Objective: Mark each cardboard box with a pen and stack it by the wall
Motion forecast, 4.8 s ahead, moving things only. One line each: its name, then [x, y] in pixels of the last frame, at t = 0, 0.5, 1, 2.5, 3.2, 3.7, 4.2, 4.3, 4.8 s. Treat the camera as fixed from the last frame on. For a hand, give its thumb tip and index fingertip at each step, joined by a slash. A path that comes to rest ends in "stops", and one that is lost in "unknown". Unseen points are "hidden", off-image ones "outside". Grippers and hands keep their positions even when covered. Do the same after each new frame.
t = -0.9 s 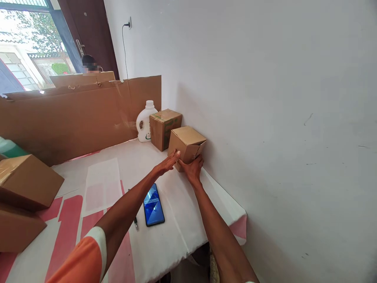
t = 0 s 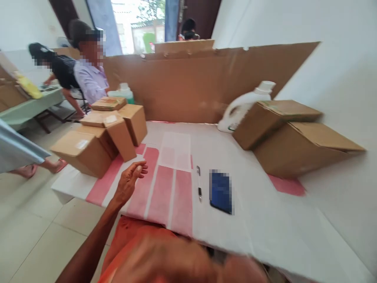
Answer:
brown cardboard box with a torn hole: [81, 153] [81, 153] [110, 167] [155, 160] [170, 166] [170, 167] [171, 169] [173, 172] [171, 167]
left hand: [141, 166]/[145, 164] [42, 166]/[45, 163] [78, 185]/[97, 181] [126, 162]/[135, 157] [158, 158]/[152, 145] [160, 161]/[153, 147] [162, 161]/[158, 147] [164, 159]/[162, 146] [166, 155]/[168, 140]

